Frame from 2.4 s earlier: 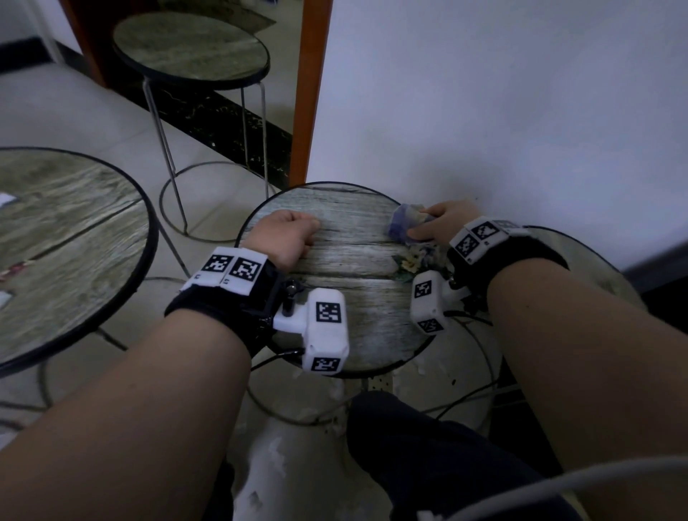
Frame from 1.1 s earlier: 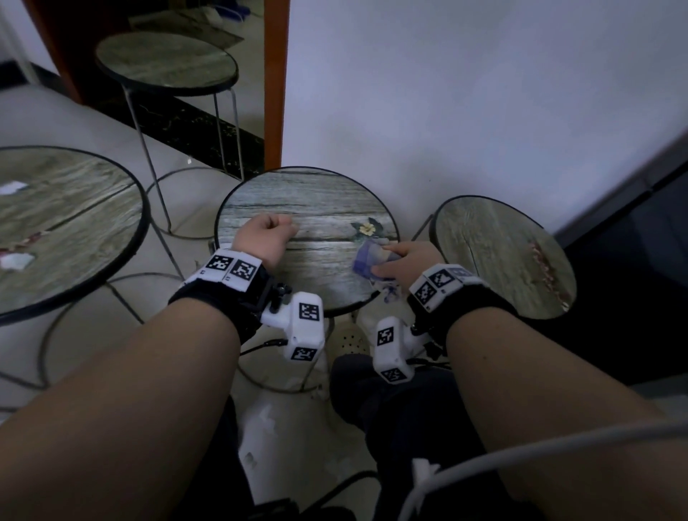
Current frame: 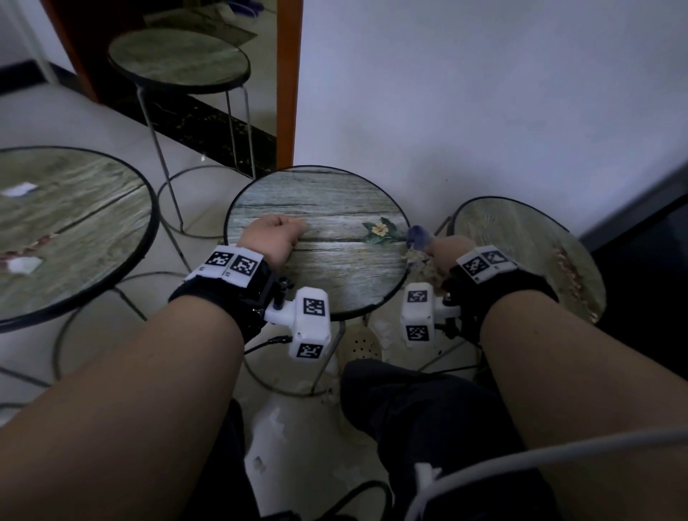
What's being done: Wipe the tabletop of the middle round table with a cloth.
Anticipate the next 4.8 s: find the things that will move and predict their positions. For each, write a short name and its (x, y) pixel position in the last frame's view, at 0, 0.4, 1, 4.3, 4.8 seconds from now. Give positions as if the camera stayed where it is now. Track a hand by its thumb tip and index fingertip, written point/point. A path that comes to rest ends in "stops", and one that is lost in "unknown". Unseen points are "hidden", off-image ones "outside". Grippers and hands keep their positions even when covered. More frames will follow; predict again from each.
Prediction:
frayed blue and white cloth: (418, 245) (412, 277) (386, 297) (232, 284) (237, 287)
left hand: (305, 224)/(303, 233) (280, 231)/(283, 228) (249, 262)/(255, 269) (211, 269)/(220, 281) (223, 275)/(225, 284)
right hand: (426, 261)/(431, 259) (414, 279)/(422, 276) (392, 288)/(395, 300) (376, 284)/(373, 312) (351, 305)/(350, 312)

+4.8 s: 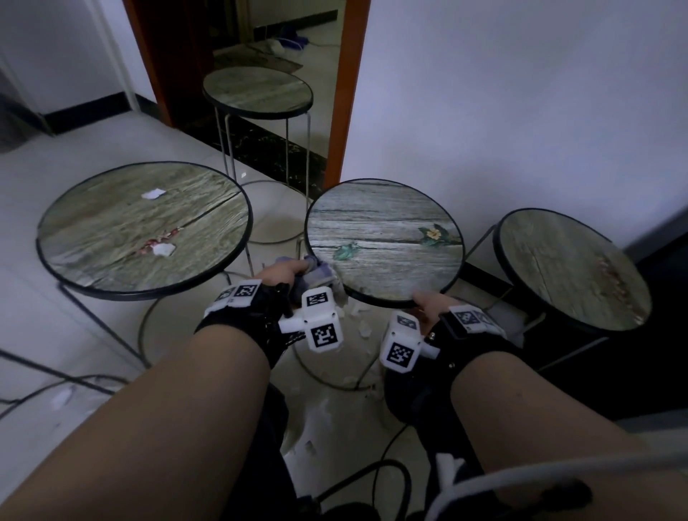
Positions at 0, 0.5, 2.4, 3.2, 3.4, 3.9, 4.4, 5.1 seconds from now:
frayed blue and white cloth: (317, 276) (294, 248) (295, 233) (308, 202) (310, 205) (294, 213) (315, 189) (364, 173)
left hand: (306, 265)/(308, 273) (291, 232)/(295, 243) (219, 215)/(264, 234) (243, 196)/(284, 215) (245, 195)/(286, 214) (247, 200)/(280, 232) (257, 199)/(282, 229) (271, 191)/(298, 212)
right hand: (411, 298)/(412, 302) (456, 281)/(456, 286) (299, 235)/(284, 225) (311, 209)/(294, 191) (325, 217)/(298, 197) (303, 219)/(295, 208) (322, 181)/(311, 176) (373, 171)/(370, 160)

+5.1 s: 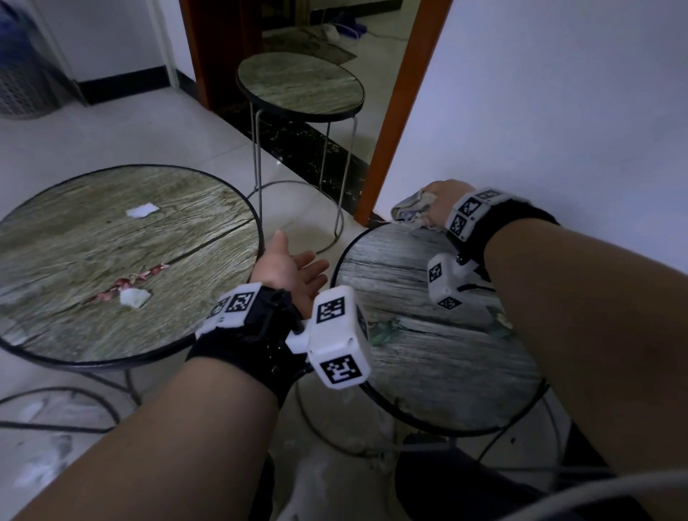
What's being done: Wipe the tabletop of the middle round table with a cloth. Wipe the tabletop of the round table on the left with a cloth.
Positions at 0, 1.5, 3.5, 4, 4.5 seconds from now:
frayed blue and white cloth: (413, 209) (547, 312) (552, 246) (560, 312) (384, 344)
left hand: (288, 231)/(321, 256) (328, 225)/(332, 244) (360, 230)/(379, 249) (235, 277)/(269, 297) outside
right hand: (426, 210)/(423, 193) (557, 327)/(545, 314) (541, 252)/(534, 244) (561, 298)/(533, 314) (390, 325)/(357, 319)

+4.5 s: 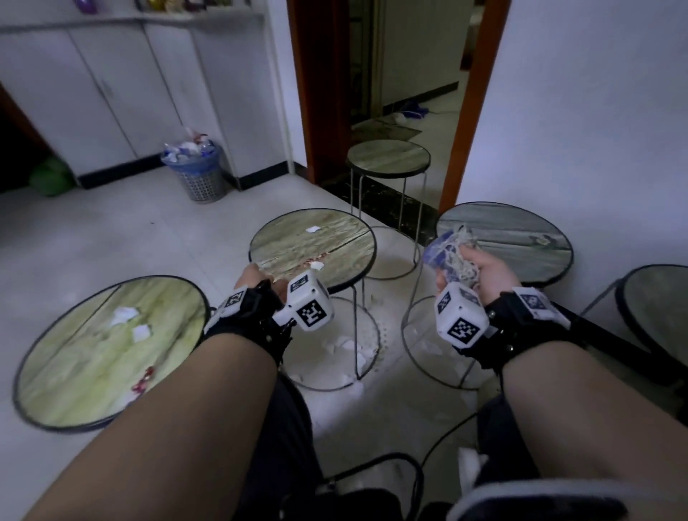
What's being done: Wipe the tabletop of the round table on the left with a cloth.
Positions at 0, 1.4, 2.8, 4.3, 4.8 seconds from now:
frayed blue and white cloth: (453, 256) (408, 275) (338, 309) (333, 259) (317, 306)
left hand: (256, 268)/(268, 276) (244, 301)/(270, 327) (241, 293)/(256, 303) (251, 281)/(266, 291) (247, 295)/(260, 306)
right hand: (455, 245)/(439, 246) (404, 272)/(393, 279) (343, 319)/(340, 299) (335, 267)/(338, 264) (322, 314)/(320, 288)

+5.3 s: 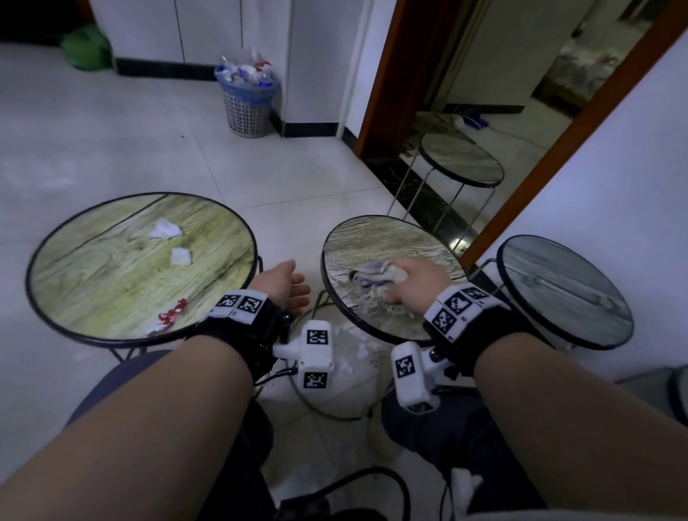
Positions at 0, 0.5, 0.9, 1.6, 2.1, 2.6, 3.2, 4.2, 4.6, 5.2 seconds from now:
frayed blue and white cloth: (377, 281) (347, 285) (343, 281) (333, 251) (336, 248) (349, 252) (354, 266) (364, 298) (370, 310) (374, 316)
left hand: (295, 261)/(310, 280) (303, 234)/(321, 266) (290, 226)/(316, 271) (288, 227)/(320, 274) (292, 227)/(324, 271) (296, 229)/(324, 272) (299, 224)/(324, 268) (306, 248)/(332, 281) (313, 257)/(337, 292) (323, 259)/(346, 293)
right hand: (383, 295)/(380, 267) (359, 294)/(350, 285) (359, 284)/(362, 286) (346, 256)/(350, 256) (346, 255)/(344, 249) (367, 256)/(368, 257) (372, 271)/(372, 273) (378, 308)/(377, 307) (383, 325)/(386, 326) (391, 326)/(395, 327)

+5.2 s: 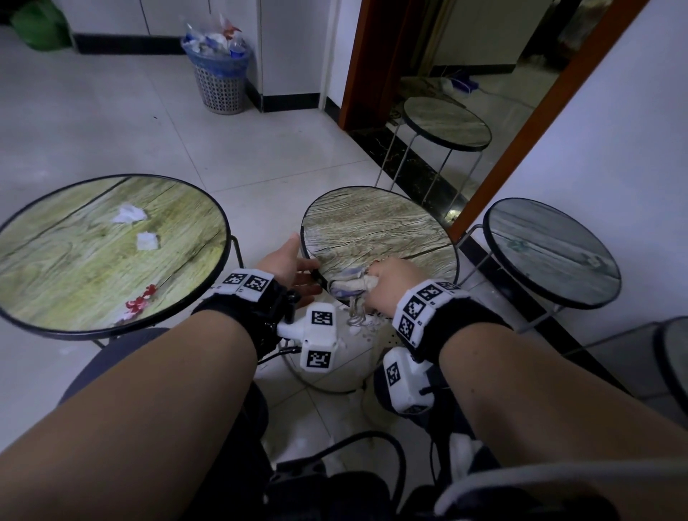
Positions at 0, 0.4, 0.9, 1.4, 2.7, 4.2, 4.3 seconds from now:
frayed blue and white cloth: (353, 289) (367, 284) (364, 275) (357, 262) (336, 223) (328, 197) (334, 194)
left hand: (297, 233)/(324, 268) (291, 228)/(318, 262) (280, 201)/(304, 232) (276, 191)/(302, 223) (274, 175)/(300, 207) stops
right hand: (371, 298)/(375, 299) (380, 296)/(382, 293) (375, 285)/(380, 280) (366, 273)/(375, 268) (342, 237)/(348, 230) (340, 200)/(338, 191) (343, 202)/(342, 190)

